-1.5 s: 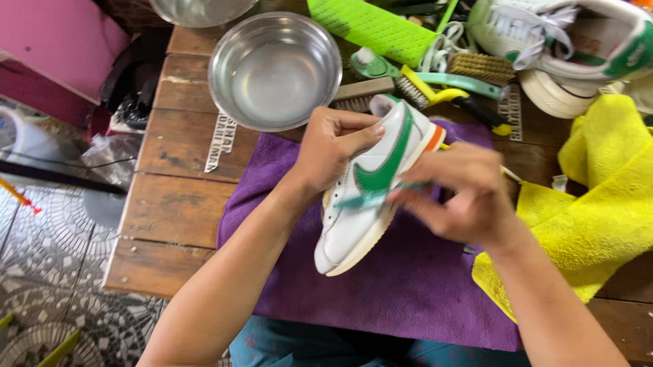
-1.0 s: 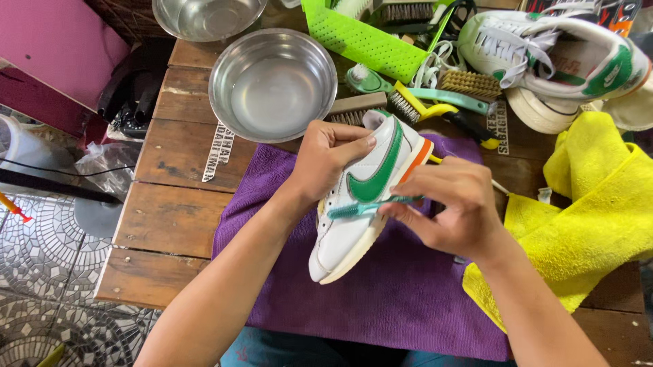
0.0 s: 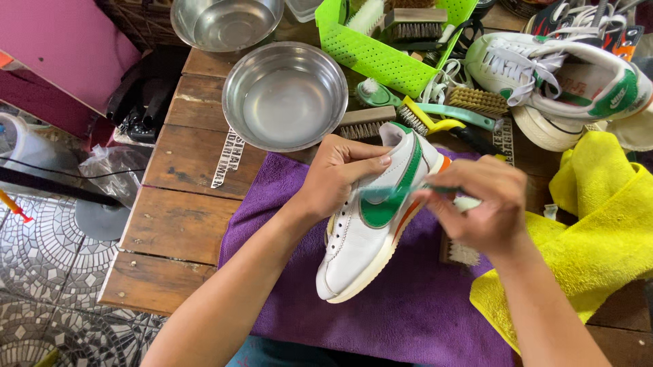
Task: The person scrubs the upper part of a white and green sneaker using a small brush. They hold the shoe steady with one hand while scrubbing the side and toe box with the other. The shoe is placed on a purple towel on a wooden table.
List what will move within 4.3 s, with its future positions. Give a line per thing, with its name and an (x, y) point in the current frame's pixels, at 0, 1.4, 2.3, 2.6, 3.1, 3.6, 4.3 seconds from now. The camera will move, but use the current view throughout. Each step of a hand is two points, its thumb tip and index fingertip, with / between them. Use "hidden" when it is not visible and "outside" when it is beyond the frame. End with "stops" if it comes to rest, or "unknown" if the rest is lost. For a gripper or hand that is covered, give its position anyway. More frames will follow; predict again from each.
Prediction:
teal toothbrush: (413, 191) (447, 170) (457, 155) (495, 153) (472, 176) (418, 205) (401, 228)
left hand: (390, 159)/(401, 145) (393, 171)/(376, 190) (387, 179)/(400, 160) (382, 190)/(403, 164) (382, 183)/(409, 164) (383, 179)/(408, 161) (382, 173)/(403, 158)
right hand: (417, 190)/(422, 186) (442, 173)/(459, 169) (452, 153)/(468, 157) (509, 152)/(506, 156) (469, 168)/(487, 179) (399, 205)/(436, 197) (382, 238)/(414, 221)

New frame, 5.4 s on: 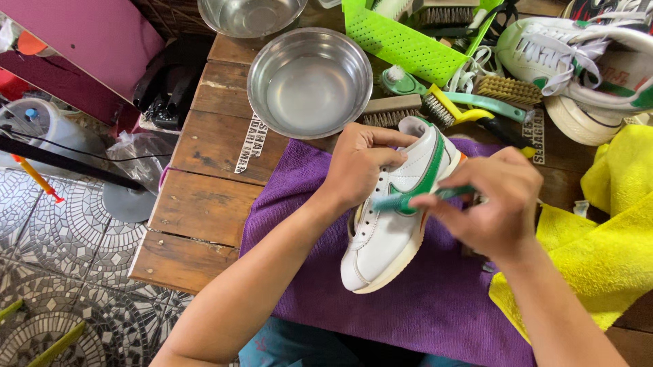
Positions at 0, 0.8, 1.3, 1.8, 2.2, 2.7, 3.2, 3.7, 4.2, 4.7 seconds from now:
unlaced white sneaker with green swoosh: (398, 206) (395, 205) (403, 205) (401, 204) (400, 205) (396, 205) (402, 195) (405, 191) (410, 188) (413, 189)
teal toothbrush: (424, 197) (440, 174) (403, 80) (376, 92) (375, 93) (481, 115) (478, 274) (476, 182) (462, 182) (462, 199)
left hand: (403, 160)/(420, 143) (406, 155)/(420, 136) (423, 163)/(439, 154) (419, 158)/(427, 159) (417, 150)/(431, 142) (409, 167)/(424, 168) (411, 145)/(421, 144) (414, 138)/(423, 109) (418, 135)/(416, 121) (417, 133)/(428, 120)
right hand: (408, 202)/(442, 191) (424, 179)/(456, 171) (420, 88)/(418, 74) (385, 90)/(383, 92) (387, 91)/(400, 111) (511, 127)/(499, 157) (489, 277)/(474, 271) (487, 181)/(490, 179) (477, 180)/(469, 178) (460, 202)/(481, 189)

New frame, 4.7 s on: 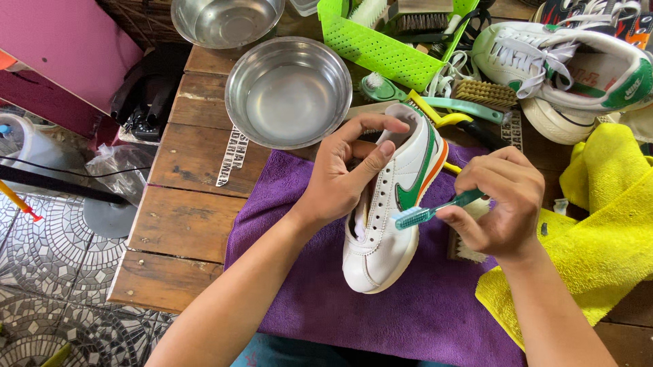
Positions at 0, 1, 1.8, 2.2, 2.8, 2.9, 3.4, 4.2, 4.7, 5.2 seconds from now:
teal toothbrush: (442, 209) (426, 219) (439, 184) (432, 194) (436, 200) (437, 201) (422, 223) (422, 228) (432, 202) (394, 256)
left hand: (392, 146)/(403, 132) (407, 157)/(419, 141) (401, 154)/(417, 133) (400, 156)/(418, 135) (402, 157)/(417, 135) (401, 155)/(415, 133) (398, 157)/(412, 134) (392, 151)/(410, 133) (381, 148)/(405, 135) (379, 158)/(407, 151)
right hand: (439, 214)/(460, 198) (414, 225)/(440, 206) (431, 183)/(453, 176) (422, 198)/(442, 195) (421, 202)/(444, 195) (422, 203)/(449, 199) (414, 224)/(436, 207) (405, 237)/(438, 228) (417, 208)/(446, 204) (377, 262)/(410, 245)

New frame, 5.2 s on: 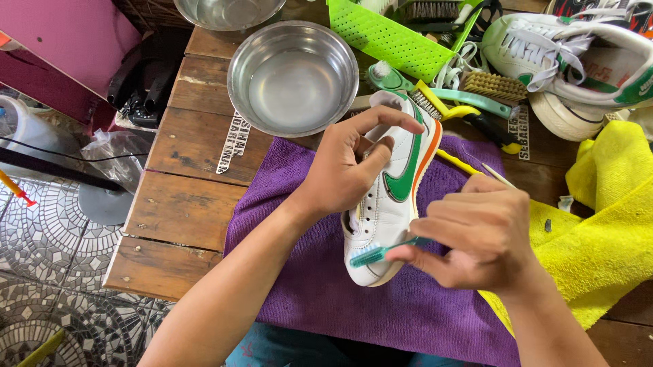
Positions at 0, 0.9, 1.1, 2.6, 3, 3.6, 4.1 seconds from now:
unlaced white sneaker with green swoosh: (388, 191) (389, 189) (389, 189) (374, 202) stops
teal toothbrush: (400, 246) (417, 235) (427, 227) (441, 197) (456, 174) (462, 171) (439, 193)
left hand: (386, 145)/(416, 138) (389, 136)/(409, 134) (390, 135)/(408, 134) (395, 155)/(413, 141) (391, 154)/(408, 144) stops
right hand: (383, 252)/(416, 235) (408, 239)/(433, 220) (408, 240)/(436, 226) (420, 199)/(450, 199) (434, 176)/(464, 173) (445, 170)/(475, 168) (418, 191)/(450, 188)

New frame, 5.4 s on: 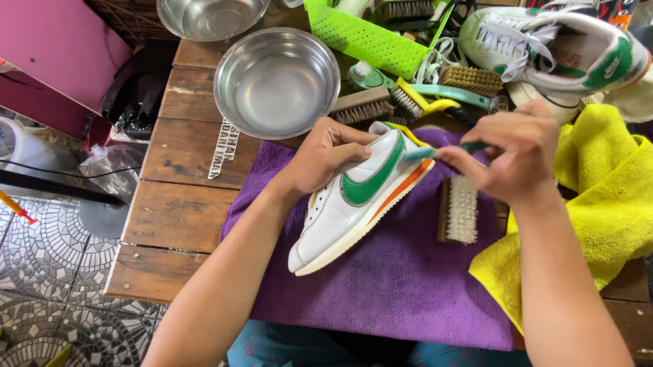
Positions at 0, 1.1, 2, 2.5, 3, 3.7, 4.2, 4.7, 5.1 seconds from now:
teal toothbrush: (453, 150) (410, 185) (402, 172) (370, 206) (378, 199) (387, 187) (374, 201) (394, 181) (368, 215)
left hand: (370, 155)/(393, 141) (374, 153)/(393, 144) (375, 146)/(393, 147) (371, 126)/(398, 154) (371, 130)/(400, 154) (374, 135)/(399, 143) (379, 159)/(400, 136) (376, 159)/(401, 133) (375, 160)/(403, 127)
right hand: (431, 151)/(460, 153) (391, 189)/(418, 181) (386, 171)/(418, 170) (349, 210)/(384, 200) (357, 204)/(396, 198) (366, 193)/(398, 183) (357, 211)/(388, 193) (369, 182)/(410, 182) (347, 219)/(387, 210)

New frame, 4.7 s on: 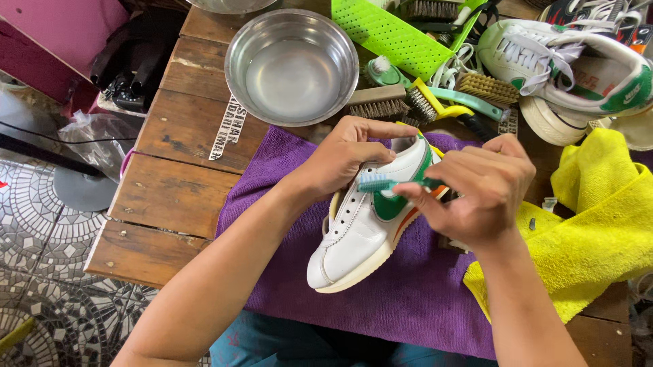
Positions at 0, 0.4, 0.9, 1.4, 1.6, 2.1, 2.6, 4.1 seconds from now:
teal toothbrush: (413, 183) (383, 216) (424, 178) (414, 192) (462, 150) (454, 156) (434, 168) (457, 153)
left hand: (392, 159)/(419, 136) (393, 160)/(423, 130) (390, 155)/(421, 122) (386, 155)/(421, 123) (385, 157)/(421, 117) (378, 153)/(409, 107) (379, 153)/(408, 105) (364, 168)/(404, 97)
right hand: (388, 182)/(428, 186) (362, 219)/(401, 212) (403, 173)/(440, 179) (394, 194)/(432, 190) (446, 142)/(472, 156) (441, 146)/(459, 164) (422, 158)/(439, 175) (444, 141)/(465, 163)

